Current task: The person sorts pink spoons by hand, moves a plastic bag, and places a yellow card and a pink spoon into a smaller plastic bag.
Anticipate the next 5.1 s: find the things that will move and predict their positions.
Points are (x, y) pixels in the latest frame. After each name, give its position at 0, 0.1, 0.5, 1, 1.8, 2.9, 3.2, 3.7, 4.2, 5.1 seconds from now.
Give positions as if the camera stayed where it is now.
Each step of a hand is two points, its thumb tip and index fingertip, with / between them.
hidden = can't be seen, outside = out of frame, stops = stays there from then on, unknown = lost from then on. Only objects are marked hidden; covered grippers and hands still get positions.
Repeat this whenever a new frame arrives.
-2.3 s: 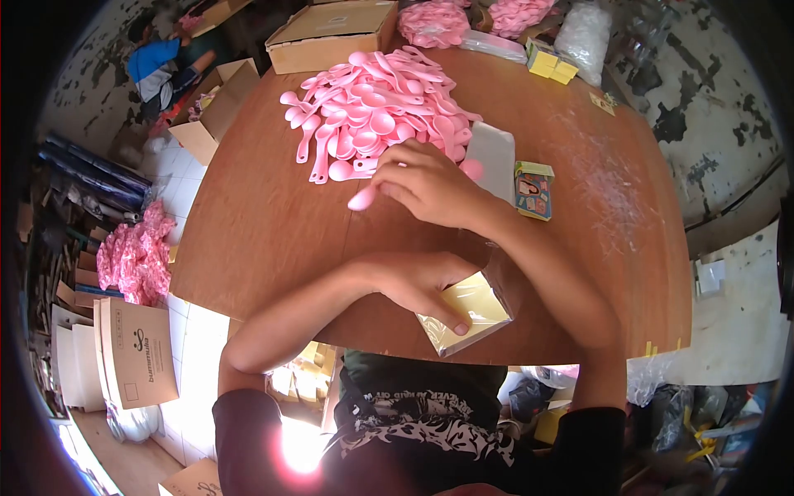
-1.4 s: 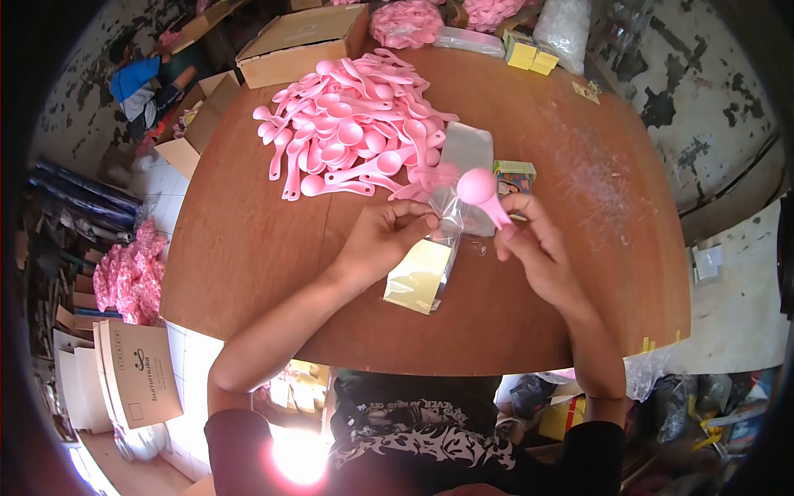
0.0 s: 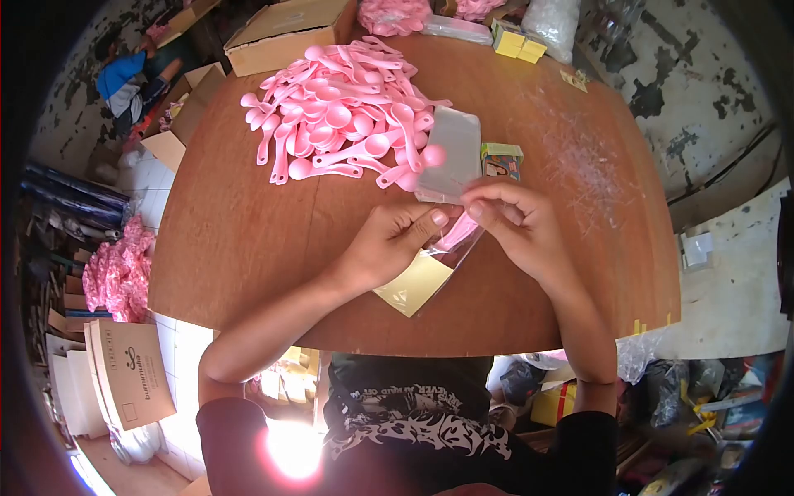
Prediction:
pink plastic spoon: (457, 232) (471, 220) (497, 188) (446, 280) (458, 245) (458, 224) (457, 225) (458, 217) hidden hidden
small clear plastic bag: (437, 258) (457, 231) (487, 182) (437, 286) (449, 242) (447, 246) (448, 246) (446, 244) hidden hidden
yellow card: (414, 284) (435, 258) (476, 195) (419, 313) (445, 278) (444, 264) (444, 264) (443, 264) hidden hidden
small clear plastic bag: hidden hidden hidden hidden hidden hidden hidden hidden (453, 183) (440, 244)
left hand: (445, 216)/(456, 222) (440, 209)/(451, 192) (427, 206)/(425, 156) (445, 233)/(460, 223) (432, 211)/(445, 188) (431, 210)/(441, 203) (421, 214)/(438, 209) (438, 240)/(440, 209) (305, 386)/(311, 368) (429, 231)/(438, 215)
right hand: (473, 202)/(473, 192) (501, 176)/(497, 168) (526, 162)/(517, 151) (461, 222)/(463, 214) (623, 163)/(615, 165) (482, 215)/(474, 208) (484, 220)/(472, 213) (473, 228)/(473, 208) (478, 211)/(475, 193) (506, 201)/(506, 179)

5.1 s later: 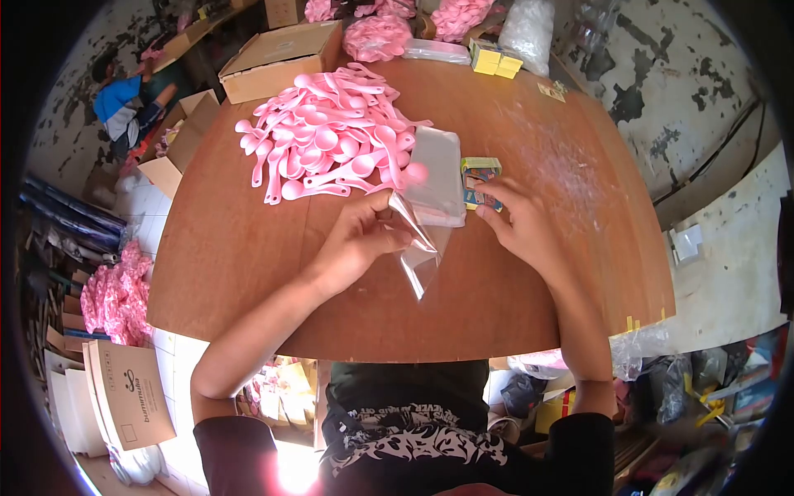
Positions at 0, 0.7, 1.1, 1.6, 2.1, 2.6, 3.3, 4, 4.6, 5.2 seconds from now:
small clear plastic bag: (419, 248) (397, 250) (392, 265) (394, 272) (406, 289) (439, 270) (445, 256) (407, 270) (394, 242) (396, 251)
yellow card: (481, 184) (490, 178) (448, 206) (448, 228) (453, 241) (462, 235) (427, 265) (376, 295) (376, 273) (379, 272)
pink plastic spoon: (391, 151) (391, 151) (391, 151) (391, 151) (391, 151) (391, 151) (391, 151) (391, 151) (436, 131) (464, 196)
left hand: (408, 237)/(416, 222) (411, 221)/(416, 214) (416, 226)/(423, 207) (426, 231)/(432, 208) (444, 251)/(449, 235) (463, 233)/(465, 216) (466, 220)/(470, 214) (411, 285)/(424, 252) (404, 253)/(405, 220) (406, 255)/(407, 221)
right hand: (481, 207)/(480, 187) (523, 172)/(518, 168) (486, 194)/(483, 188) (477, 209)/(474, 207) (482, 215)/(481, 211) (493, 206)/(490, 203) (466, 251)/(458, 234) (433, 181)/(436, 178) (454, 143)/(452, 134) (488, 177)/(485, 167)

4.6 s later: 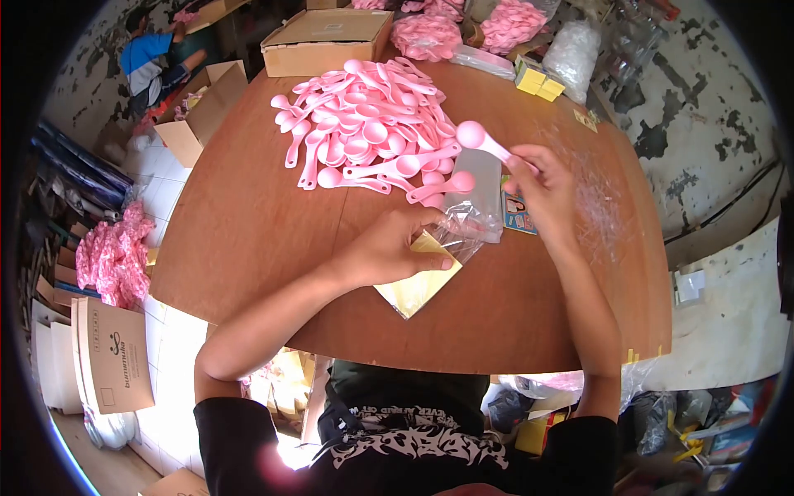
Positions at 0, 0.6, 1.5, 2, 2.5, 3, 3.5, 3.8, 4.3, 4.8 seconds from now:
small clear plastic bag: (440, 252) (439, 261) (434, 282) (435, 279) (440, 281) (447, 280) (528, 193) (497, 265) (448, 312) (459, 310)
yellow card: (418, 280) (419, 280) (417, 297) (413, 296) (411, 300) (424, 300) (513, 198) (477, 287) (439, 333) (439, 332)
pink plastic spoon: (493, 146) (512, 216) (505, 235) (508, 230) (491, 242) (472, 258) (538, 192) (512, 274) (464, 300) (471, 307)
left hand: (450, 264)/(453, 231) (449, 266)/(453, 231) (459, 261)/(462, 257) (457, 259)/(459, 258) (464, 266)/(465, 257) (467, 241)/(472, 252) (454, 233)/(459, 193) (457, 242)/(466, 210) (461, 265)/(473, 251) (459, 278)/(480, 251)
right hand: (511, 162)/(509, 152) (540, 203)/(537, 192) (534, 208)/(528, 200) (536, 207)/(531, 198) (515, 218)/(514, 206) (496, 233)/(507, 218) (570, 177)/(561, 166) (545, 221)/(532, 207) (480, 251)/(481, 243) (510, 248)/(514, 244)

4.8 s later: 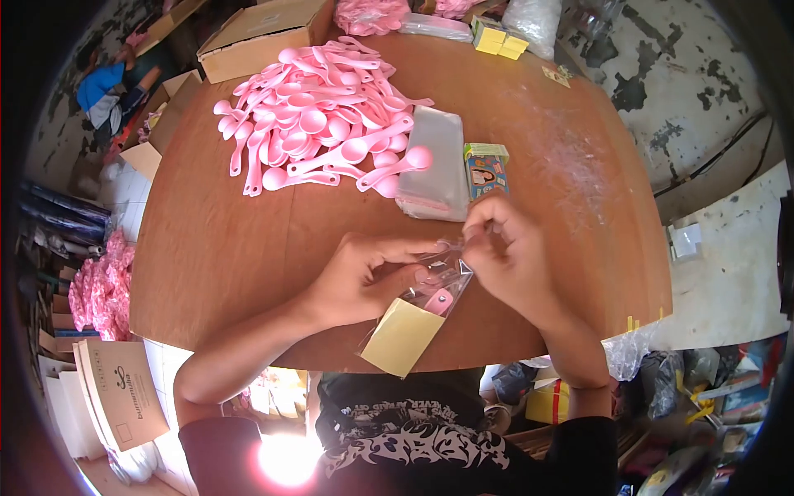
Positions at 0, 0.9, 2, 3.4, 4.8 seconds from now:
small clear plastic bag: (422, 310) (414, 319) (422, 268) (429, 278) hidden
yellow card: (402, 337) (403, 344) (418, 308) (429, 293) hidden
pink plastic spoon: (437, 304) (432, 304) (437, 265) (441, 250) hidden
left hand: (419, 272)/(439, 238) (416, 272)/(435, 235) (404, 232)/(412, 194) (408, 235)/(415, 225) (284, 414)/(295, 407)
right hand: (473, 231)/(478, 226) (450, 241)/(457, 234) (449, 241)/(439, 230) (458, 237)/(450, 230) (472, 250)/(471, 226)

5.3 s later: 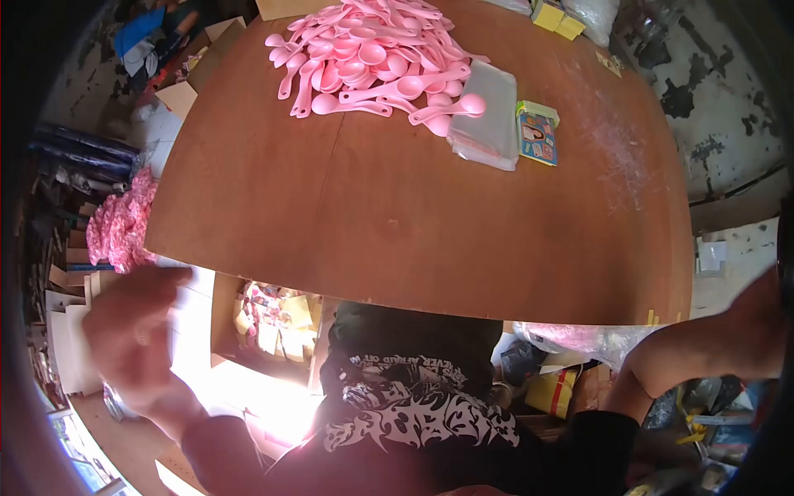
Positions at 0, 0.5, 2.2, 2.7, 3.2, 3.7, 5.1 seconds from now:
small clear plastic bag: hidden hidden hidden hidden (541, 107) (493, 111) (470, 138)
yellow card: hidden hidden hidden hidden (591, 133) (591, 133) (572, 100)
pink plastic spoon: (452, 109) (452, 109) (452, 109) (452, 109) (452, 109) (460, 109) (421, 106)

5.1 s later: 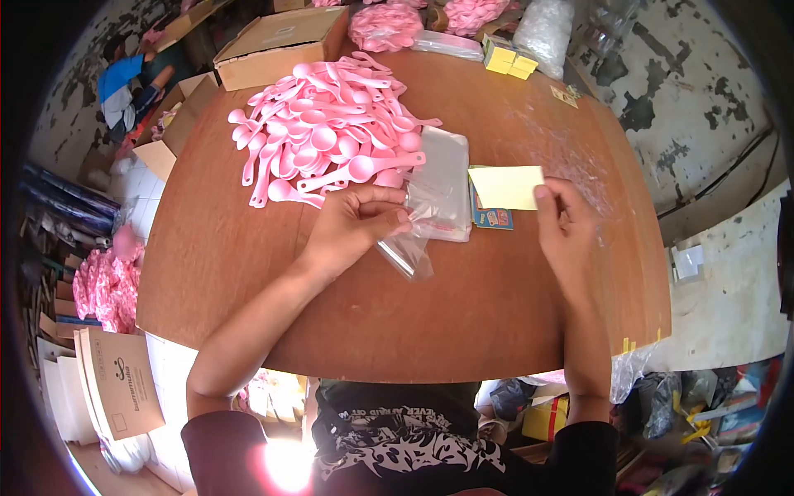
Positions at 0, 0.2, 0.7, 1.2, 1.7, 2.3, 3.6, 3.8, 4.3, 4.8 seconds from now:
small clear plastic bag: (412, 236) (424, 256) (427, 273) (466, 263) (477, 268) (472, 269) (432, 298) (423, 294) (415, 293) (424, 281)
yellow card: (506, 187) (488, 199) (457, 237) (491, 243) (491, 263) (482, 277) (383, 334) (368, 330) (363, 329) (393, 316)
pink plastic spoon: (385, 164) (385, 164) (385, 164) (385, 164) (385, 164) (385, 164) (385, 164) (381, 164) (429, 144) (494, 215)
left hand: (407, 214)/(407, 197) (419, 239)/(426, 219) (436, 250)/(446, 237) (474, 236)/(478, 214) (487, 225)/(489, 206) (498, 214)/(497, 205) (421, 317)/(438, 293) (411, 316)/(429, 290) (411, 308)/(427, 280) (421, 297)/(435, 271)
right hand: (528, 197)/(528, 193) (533, 194)/(525, 191) (492, 219)/(491, 211) (512, 209)/(509, 201) (501, 223)/(494, 212) (484, 238)/(479, 219) (455, 187)/(453, 177) (416, 158)/(411, 144) (471, 161)/(463, 145) (540, 182)/(529, 171)

